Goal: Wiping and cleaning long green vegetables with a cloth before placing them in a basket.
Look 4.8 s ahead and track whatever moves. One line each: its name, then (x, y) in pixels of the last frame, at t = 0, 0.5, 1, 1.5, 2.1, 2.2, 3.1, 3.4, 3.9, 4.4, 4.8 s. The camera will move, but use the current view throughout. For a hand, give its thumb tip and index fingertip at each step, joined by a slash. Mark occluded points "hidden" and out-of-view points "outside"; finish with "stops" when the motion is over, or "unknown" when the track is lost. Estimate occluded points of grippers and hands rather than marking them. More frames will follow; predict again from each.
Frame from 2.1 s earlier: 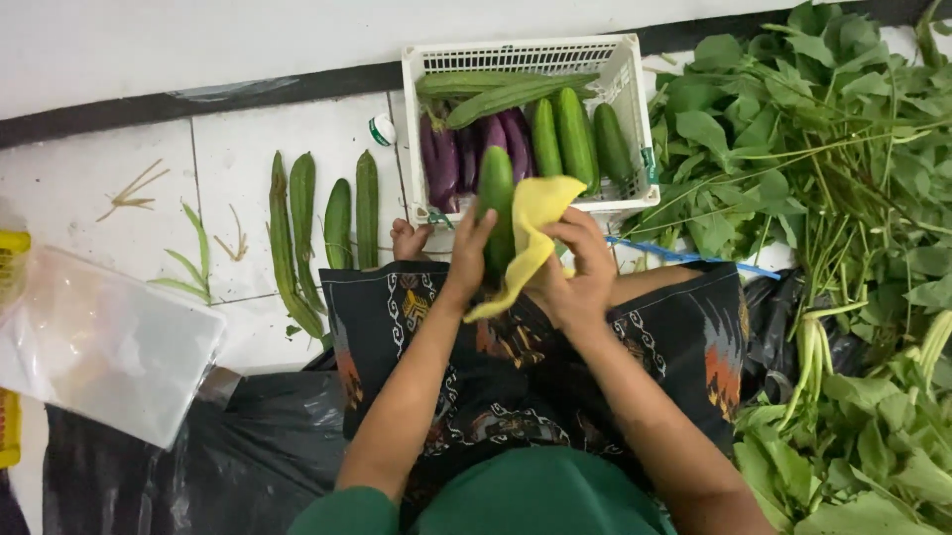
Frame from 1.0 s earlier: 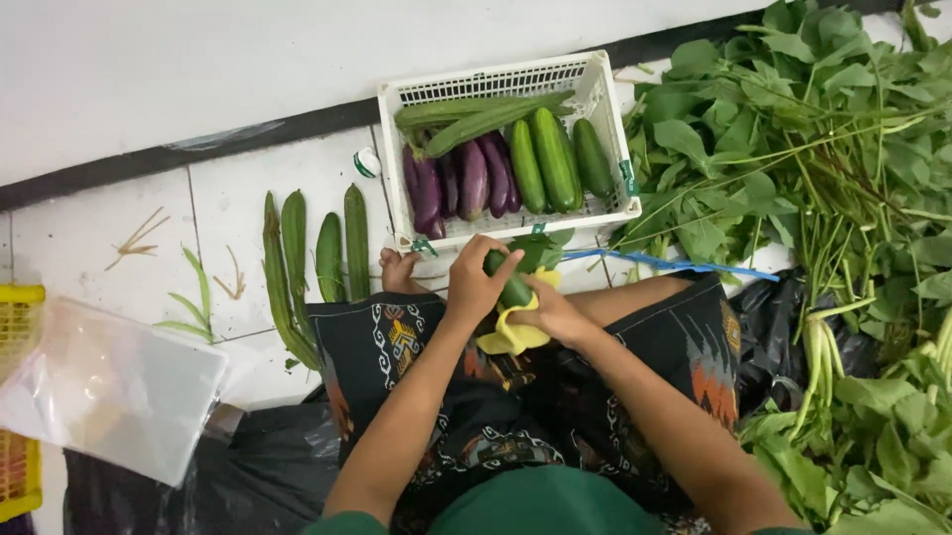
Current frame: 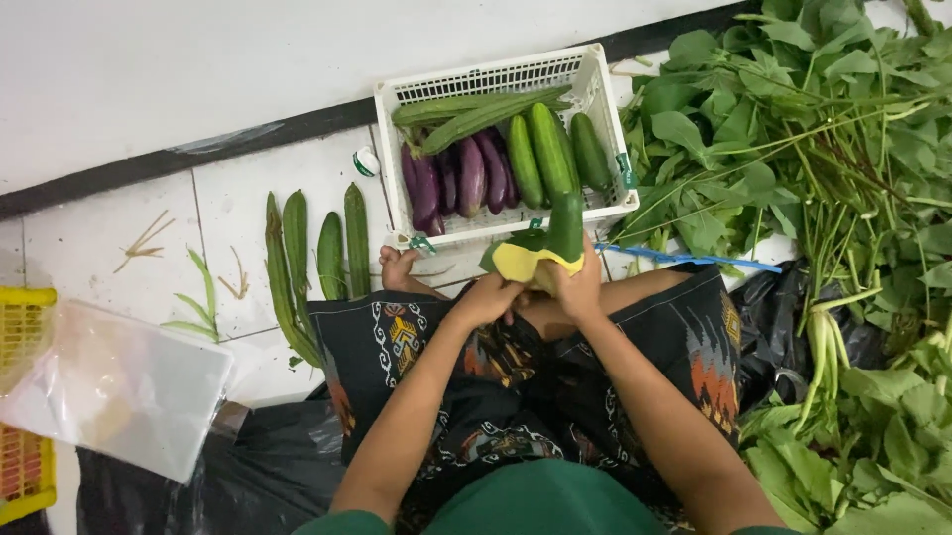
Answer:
yellow cloth: (524, 263) (497, 249) (499, 296) (474, 229) (493, 257) (496, 251) (495, 248) (498, 260) (494, 268) (507, 270) (475, 284)
green cucumber: (565, 233) (506, 232) (511, 247) (522, 253) (480, 249) (474, 254) (439, 242) (458, 244) (475, 244) (502, 255) (488, 277)
left hand: (524, 283)/(520, 286) (501, 249)/(496, 226) (468, 244)/(492, 240) (482, 237)/(471, 228) (483, 246)/(482, 242) (473, 243)/(465, 237) (425, 218)/(383, 248) (480, 246)/(449, 236) (483, 248)/(458, 231) (473, 239)/(485, 243) (452, 249)/(452, 241)
right hand: (546, 262)/(558, 239) (511, 268)/(518, 240) (552, 256)/(536, 228) (519, 260)/(535, 244) (512, 268)/(516, 253) (511, 271)/(513, 257) (571, 236)/(563, 241) (511, 298)/(510, 270) (513, 273)/(517, 247) (551, 257)/(551, 271) (478, 304)/(490, 276)

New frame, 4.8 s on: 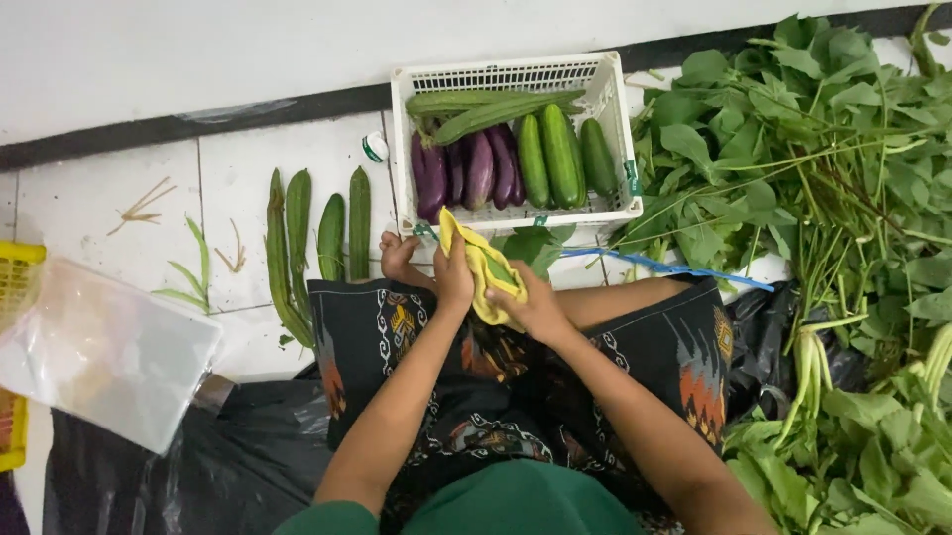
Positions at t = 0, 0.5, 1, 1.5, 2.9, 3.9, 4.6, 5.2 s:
yellow cloth: (483, 275) (510, 295) (528, 278) (530, 298) (503, 273) (527, 271) (497, 291) (491, 293)
green cucumber: (497, 269) (529, 255) (562, 239) (555, 273) (519, 250) (468, 229) (494, 248) (501, 247)
left hand: (463, 238)/(462, 232) (504, 246)/(483, 272) (531, 285)/(535, 275) (533, 336)/(535, 272) (529, 263)/(506, 222) (467, 223)/(467, 214) (468, 236)/(484, 236) (471, 229)/(490, 241)
right hand: (486, 295)/(498, 268) (527, 268)/(530, 279) (534, 259)/(544, 239) (521, 303)/(529, 267) (512, 284)/(530, 285) (543, 281)/(551, 270) (497, 305)/(503, 287) (489, 305)/(499, 301)

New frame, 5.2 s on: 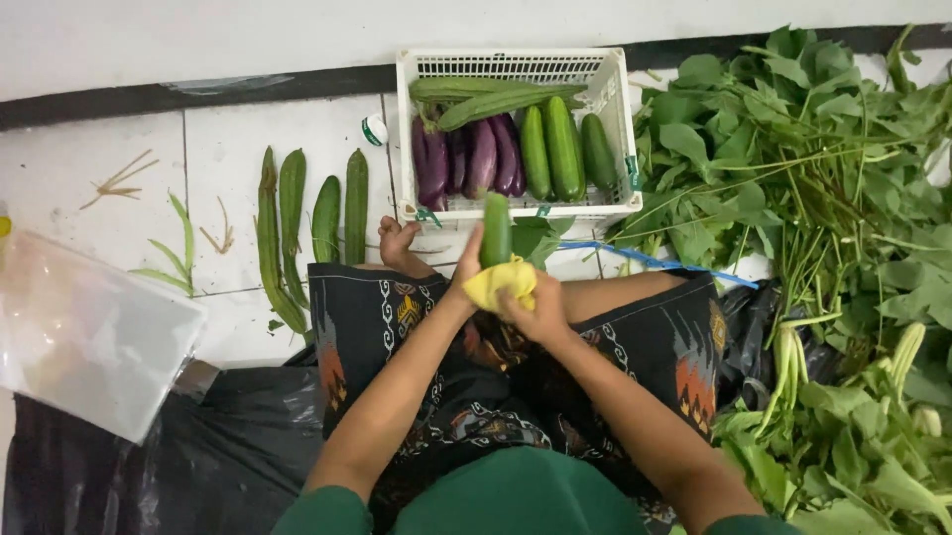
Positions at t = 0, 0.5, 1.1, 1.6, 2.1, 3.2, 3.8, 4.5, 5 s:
yellow cloth: (501, 284) (501, 294) (544, 264) (527, 296) (604, 226) (569, 188) (286, 250) (356, 217) (347, 226)
green cucumber: (497, 241) (494, 248) (509, 261) (500, 229) (594, 158) (601, 144) stops
dark green cucumber: (326, 220) (326, 220) (326, 220) (326, 220) (326, 220) (326, 220) (326, 220) (348, 181) (312, 229)
left hand: (483, 219)/(500, 232) (484, 229)/(496, 233) (511, 234)/(517, 233) (519, 221)/(503, 208) (595, 215)/(585, 177) (559, 181)/(561, 161) (264, 258)/(282, 254) (352, 199)/(329, 189) (299, 238)/(310, 224)
right hand: (499, 295)/(509, 292) (490, 304)/(498, 296) (537, 272)/(540, 232) (528, 255)/(520, 252) (616, 180)/(615, 193) (589, 149)/(585, 142) (265, 267)/(255, 233) (369, 205)/(379, 193) (360, 207)/(369, 197)

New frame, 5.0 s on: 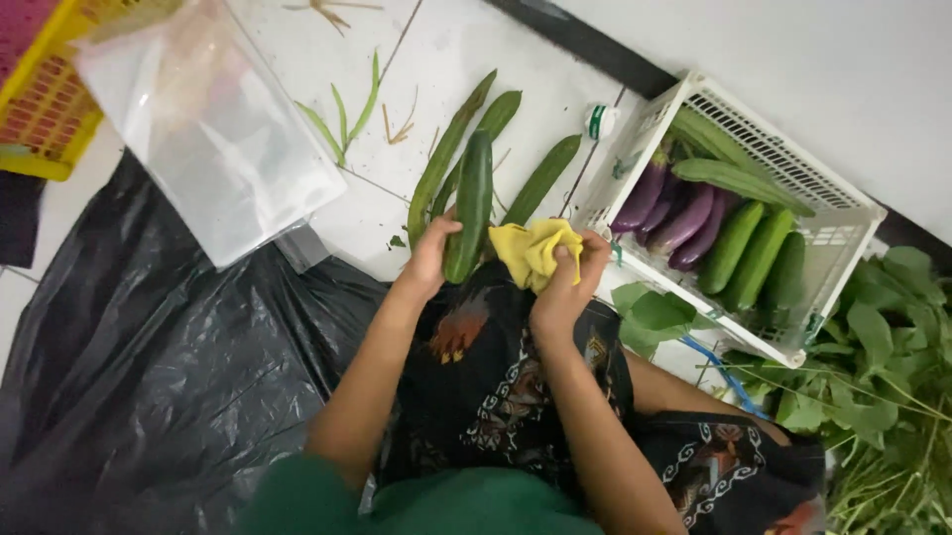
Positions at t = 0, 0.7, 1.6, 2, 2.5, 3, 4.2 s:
yellow cloth: (535, 250) (703, 406) (767, 420) (706, 435) (750, 405) (733, 411) (724, 406)
dark green cucumber: (470, 205) (687, 347) (660, 402) (663, 376) (657, 403) (662, 385) (679, 341)
left hand: (464, 215)/(472, 198) (685, 347)/(685, 364) (680, 393)/(684, 395) (671, 375)/(669, 380) (676, 391)/(676, 417) (664, 373)/(671, 395) (680, 352)/(673, 382)
right hand: (566, 243)/(576, 236) (691, 423)/(738, 399) (765, 425)/(774, 416) (696, 432)/(715, 423) (742, 410)/(767, 400) (737, 397)/(740, 416) (701, 431)/(722, 408)

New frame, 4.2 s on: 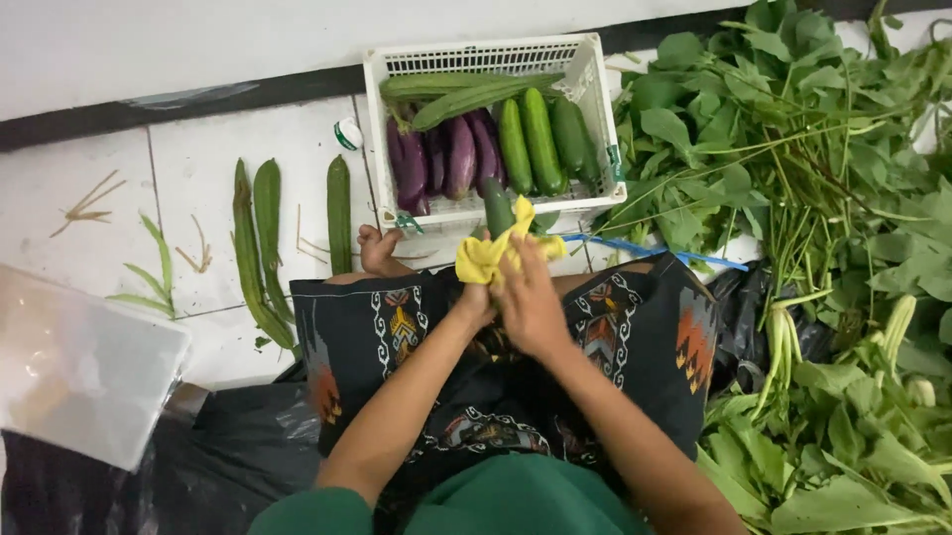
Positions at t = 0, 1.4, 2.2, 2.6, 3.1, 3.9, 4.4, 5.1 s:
yellow cloth: (498, 250) (525, 237) (506, 253) (494, 224) (497, 248) (538, 278) (590, 247) (520, 301)
dark green cucumber: (500, 223) hidden hidden hidden hidden hidden (534, 269) hidden
left hand: (493, 231)/(518, 256) (540, 289)/(534, 242) (536, 276)/(524, 254) (541, 284)/(530, 255) (548, 287)/(538, 250) (541, 311)/(546, 271) (533, 296)/(523, 267) (531, 314)/(532, 273)
right hand: (496, 280)/(500, 253) (561, 242)/(605, 201) (538, 253)/(542, 220) (535, 256)/(543, 263) (515, 263)/(522, 224) (533, 236)/(549, 261) (654, 213)/(643, 220) (513, 273)/(520, 265)

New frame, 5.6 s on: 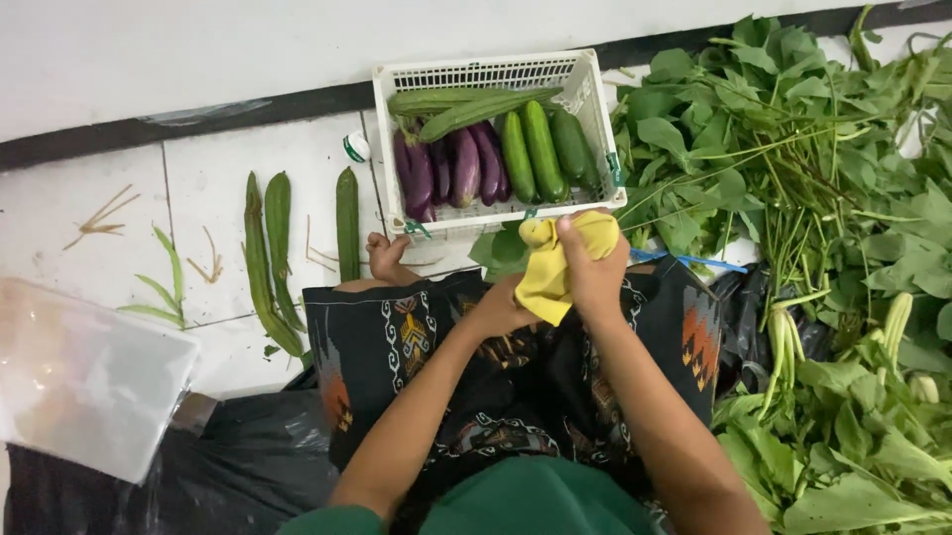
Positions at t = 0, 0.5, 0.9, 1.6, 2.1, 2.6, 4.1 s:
yellow cloth: (559, 262) (538, 258) (558, 229) (543, 222) (545, 262) (568, 226) (533, 190)
left hand: (542, 323)/(549, 290) (545, 319)/(533, 267) (550, 309)/(548, 273) (538, 303)/(534, 269) (541, 299)/(539, 276) (550, 291)/(539, 284) (517, 284)/(522, 265)
right hand: (561, 225)/(571, 227) (507, 268)/(538, 259) (528, 246)/(560, 231) (510, 253)/(543, 216) (511, 288)/(532, 256) (544, 233)/(573, 224) (528, 217)/(521, 204)

